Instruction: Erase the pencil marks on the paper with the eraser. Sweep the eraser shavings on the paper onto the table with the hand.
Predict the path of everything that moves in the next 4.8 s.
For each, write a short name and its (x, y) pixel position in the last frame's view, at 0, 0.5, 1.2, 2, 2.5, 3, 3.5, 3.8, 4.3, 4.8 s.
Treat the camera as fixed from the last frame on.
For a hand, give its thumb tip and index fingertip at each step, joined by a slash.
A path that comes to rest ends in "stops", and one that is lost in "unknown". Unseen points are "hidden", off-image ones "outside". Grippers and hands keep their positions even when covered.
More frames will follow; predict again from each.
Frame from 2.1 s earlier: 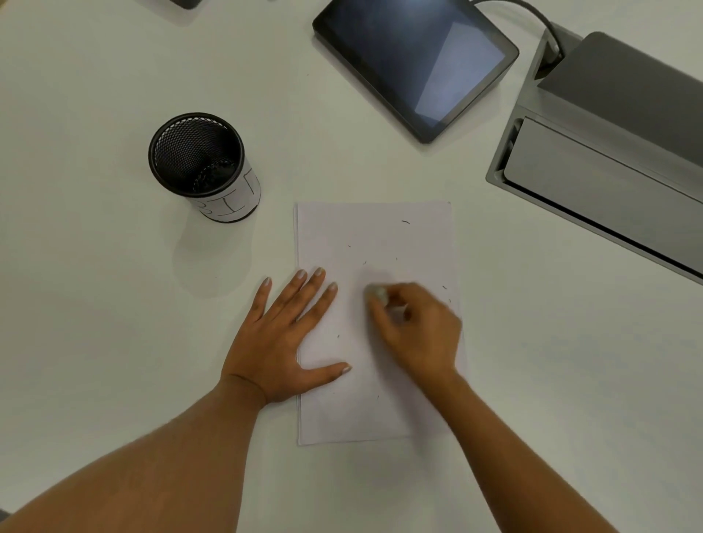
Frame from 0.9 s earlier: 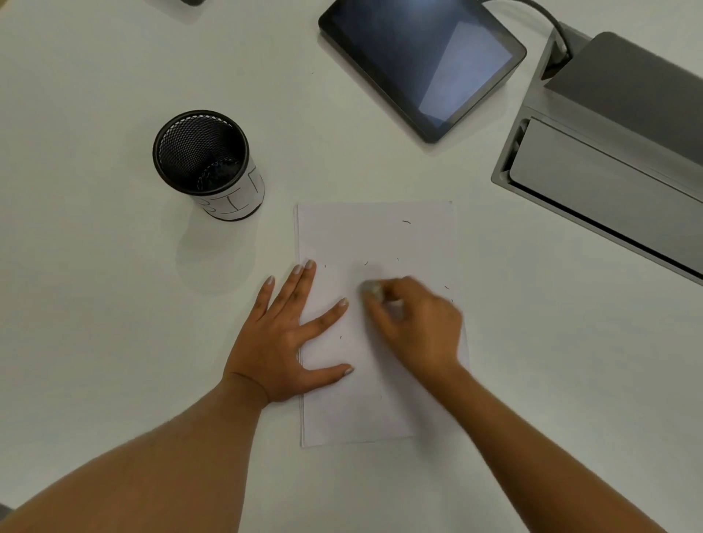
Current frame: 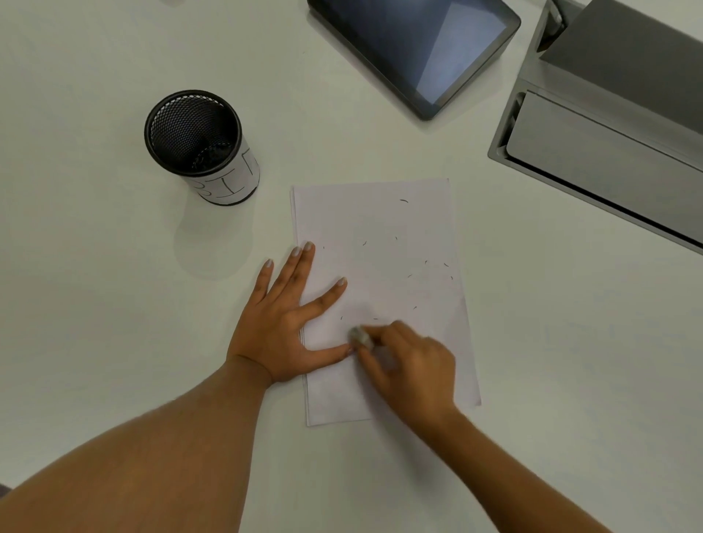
small grey eraser: (361, 337) (398, 335) (431, 326) (405, 331) (373, 352) (376, 382) (427, 347) (354, 381) (407, 346) (535, 308)
left hand: (350, 341)/(341, 272) (349, 342)/(341, 273) (353, 360)/(330, 271) (345, 405)/(324, 300) stops
right hand: (374, 321)/(380, 324) (396, 336)/(400, 333) (430, 327)/(436, 324) (400, 333)/(405, 337) (370, 350)/(373, 353) (386, 376)/(392, 376) (421, 348)/(425, 346) (366, 373)/(369, 375) (402, 348)/(405, 347) (540, 303)/(546, 304)

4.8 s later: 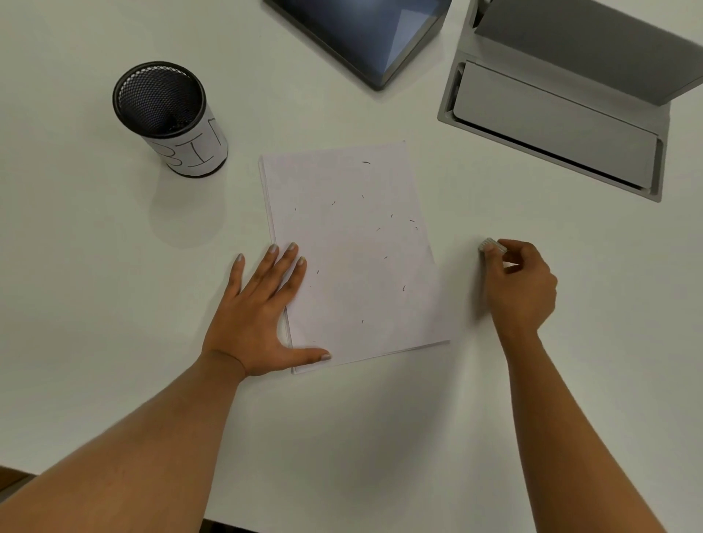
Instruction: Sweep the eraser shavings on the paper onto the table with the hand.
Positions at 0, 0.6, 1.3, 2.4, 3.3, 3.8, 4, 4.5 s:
dark eraser shavings: (381, 224) (381, 224) (359, 250) hidden (335, 285) (367, 301) (339, 308) (364, 313)
left hand: (329, 349)/(301, 260) (319, 322)/(281, 247) (303, 303)/(289, 254) (305, 304)/(285, 251) (311, 310)/(281, 250) (312, 310)/(281, 250) (312, 311)/(281, 251) (293, 293)/(282, 250)
right hand: (495, 240)/(501, 242) (405, 281)/(422, 255) (350, 173)/(368, 131) (349, 288)/(320, 231) (358, 287)/(348, 223) (374, 266)/(377, 207) (374, 346)/(352, 288) (314, 285)/(298, 227)

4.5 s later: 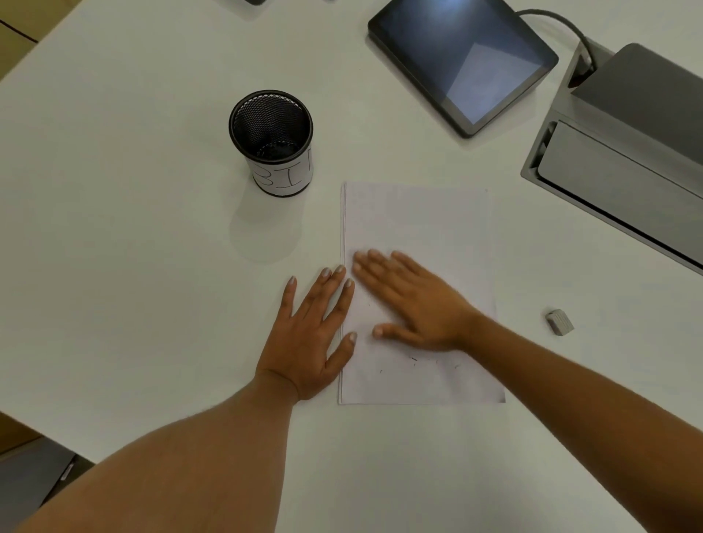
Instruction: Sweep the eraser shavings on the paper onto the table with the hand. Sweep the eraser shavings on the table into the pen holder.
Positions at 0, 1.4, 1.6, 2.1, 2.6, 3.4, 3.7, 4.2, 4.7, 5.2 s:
dark eraser shavings: (417, 360) (395, 375) (380, 371) (379, 403) (378, 411) (377, 424) (383, 425) (390, 448) stops
left hand: (352, 328)/(346, 280) (353, 327)/(357, 284) (352, 328)/(354, 286) (351, 328)/(354, 285) (353, 329)/(355, 284) (353, 329)/(354, 285) (353, 328)/(356, 284) (353, 326)/(356, 282) (309, 191)/(219, 172) (321, 168)/(245, 137)
right hand: (372, 322)/(365, 261) (424, 343)/(427, 286) (403, 416)/(391, 343) (392, 416)/(376, 343) (378, 473)/(352, 396) (399, 479)/(398, 405) (380, 458)/(397, 390) (361, 444)/(376, 374) (394, 436)/(420, 378) (392, 437)/(413, 379)

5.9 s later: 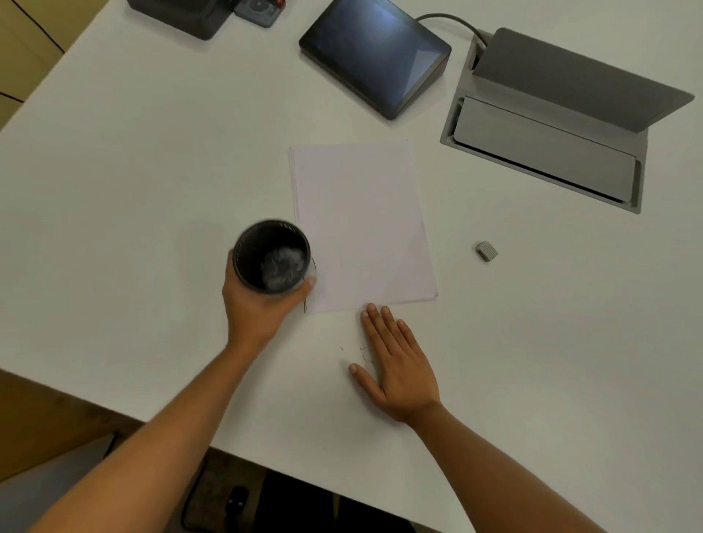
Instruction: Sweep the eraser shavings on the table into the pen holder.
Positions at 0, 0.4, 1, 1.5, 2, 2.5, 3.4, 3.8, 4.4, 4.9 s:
black mesh pen holder with white label: (274, 259) (252, 437) outside outside (291, 497) (289, 483) (295, 489) (297, 491) (293, 494) (285, 492)
left hand: (310, 286)/(264, 252) (300, 467)/(252, 400) outside/(273, 502) outside/(301, 506) (325, 508)/(291, 456) (321, 488)/(282, 441) (309, 492)/(299, 457) (316, 511)/(288, 457) (315, 518)/(284, 457) (306, 511)/(280, 454)
right hand: (354, 363)/(370, 312) (328, 428)/(329, 361) (325, 428)/(309, 367) (321, 441)/(320, 384) (285, 479)/(291, 415) (281, 479)/(273, 403) outside/(262, 465) (283, 473)/(281, 405) (313, 406)/(334, 355) (299, 417)/(314, 367)

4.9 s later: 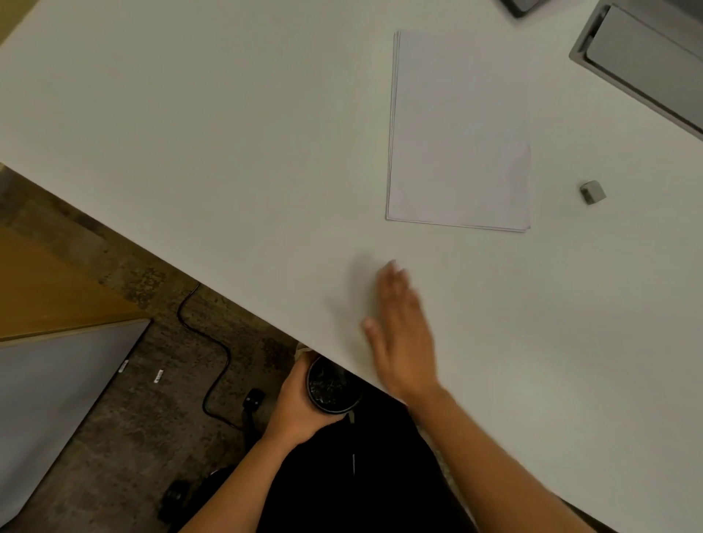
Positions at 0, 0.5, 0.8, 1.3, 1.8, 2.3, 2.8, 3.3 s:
black mesh pen holder with white label: (334, 385) (312, 392) (273, 419) (157, 302) (331, 51) (362, 25) stops
left hand: (349, 406)/(330, 353) (335, 391)/(323, 366) (305, 442)/(267, 393) (236, 289)/(144, 264) (377, 84)/(315, 42) (400, 55)/(340, 23) (409, 165)/(376, 118) (416, 171)/(397, 128)
right hand: (374, 313)/(391, 272) (305, 416)/(308, 365) (304, 341)/(307, 292) (475, 170)/(494, 138) (474, 176)/(501, 146) (472, 176)/(501, 146) (473, 176)/(501, 146) (478, 173)/(503, 143)

